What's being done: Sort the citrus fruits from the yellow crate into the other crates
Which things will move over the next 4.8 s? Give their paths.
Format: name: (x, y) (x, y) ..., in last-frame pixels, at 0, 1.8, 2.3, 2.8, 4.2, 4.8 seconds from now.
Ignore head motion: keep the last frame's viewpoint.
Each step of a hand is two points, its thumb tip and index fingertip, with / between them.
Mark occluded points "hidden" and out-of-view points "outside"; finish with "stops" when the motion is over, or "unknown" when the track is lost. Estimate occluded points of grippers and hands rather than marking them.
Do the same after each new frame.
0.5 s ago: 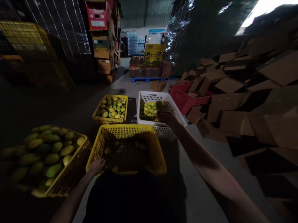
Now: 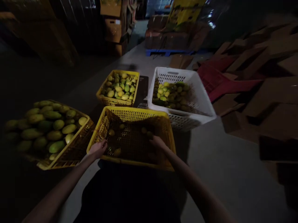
yellow plastic crate, nearly empty: (132, 138) (139, 141) (128, 150) stops
small yellow-green lemon: hidden hidden (139, 102) (123, 110) (110, 107) (111, 101)
large yellow-green lemon: hidden hidden (149, 122) hidden (137, 107) (139, 100)
left hand: (106, 144)/(108, 144) (106, 144)/(107, 147) (127, 107)/(131, 101) (122, 105)/(124, 106) (105, 97)/(109, 98) (121, 104)/(110, 94)

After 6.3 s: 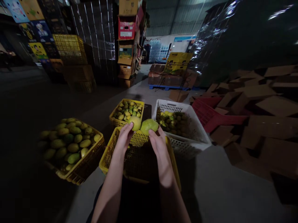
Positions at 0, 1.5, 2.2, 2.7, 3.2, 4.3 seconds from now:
small yellow-green lemon: (135, 123) (131, 121) (131, 122) (131, 126) (131, 127) (124, 142)
large yellow-green lemon: (149, 127) (145, 123) (144, 125) (142, 130) (143, 129) (155, 143)
left hand: (133, 121)/(134, 121) (128, 123)/(127, 118) (130, 121)/(131, 122) (127, 118)/(133, 126) (138, 132)/(129, 124) (126, 129)/(126, 130)
right hand: (148, 129)/(153, 124) (144, 129)/(151, 120) (146, 124)/(144, 123) (148, 123)/(137, 129) (142, 130)/(146, 125) (159, 134)/(157, 137)

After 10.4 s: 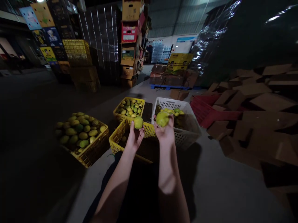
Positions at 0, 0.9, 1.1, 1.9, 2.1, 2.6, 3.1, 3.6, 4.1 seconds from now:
small yellow-green lemon: (138, 123) (133, 125) (132, 124) (131, 126) (135, 126) (135, 125) (134, 129) (133, 124) (132, 124)
large yellow-green lemon: (162, 119) (154, 123) (153, 123) (148, 122) (146, 124) (148, 125) (150, 127) (147, 123) hidden
left hand: (133, 121)/(141, 122) (129, 121)/(136, 121) (127, 121)/(134, 121) (126, 122)/(132, 124) (131, 120)/(136, 124) (130, 121)/(136, 121) (133, 120)/(137, 124) (129, 121)/(134, 120) (127, 121)/(134, 122)
right hand: (168, 114)/(165, 114) (160, 117)/(153, 121) unknown

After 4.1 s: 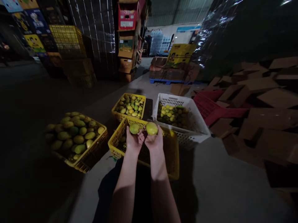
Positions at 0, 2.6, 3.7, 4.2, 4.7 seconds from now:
large yellow-green lemon: hidden (174, 133) (172, 128) hidden hidden
left hand: (128, 125)/(138, 127) (140, 120)/(139, 119) (126, 152)/(124, 155) (127, 150)/(124, 154) (125, 150)/(124, 151)

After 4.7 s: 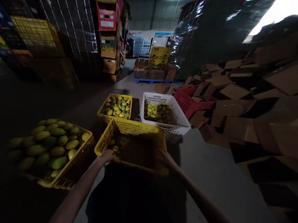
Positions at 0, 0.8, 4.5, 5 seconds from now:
left hand: (114, 154)/(114, 155) (97, 156)/(95, 152) (125, 124)/(127, 123) (121, 118)/(128, 123)

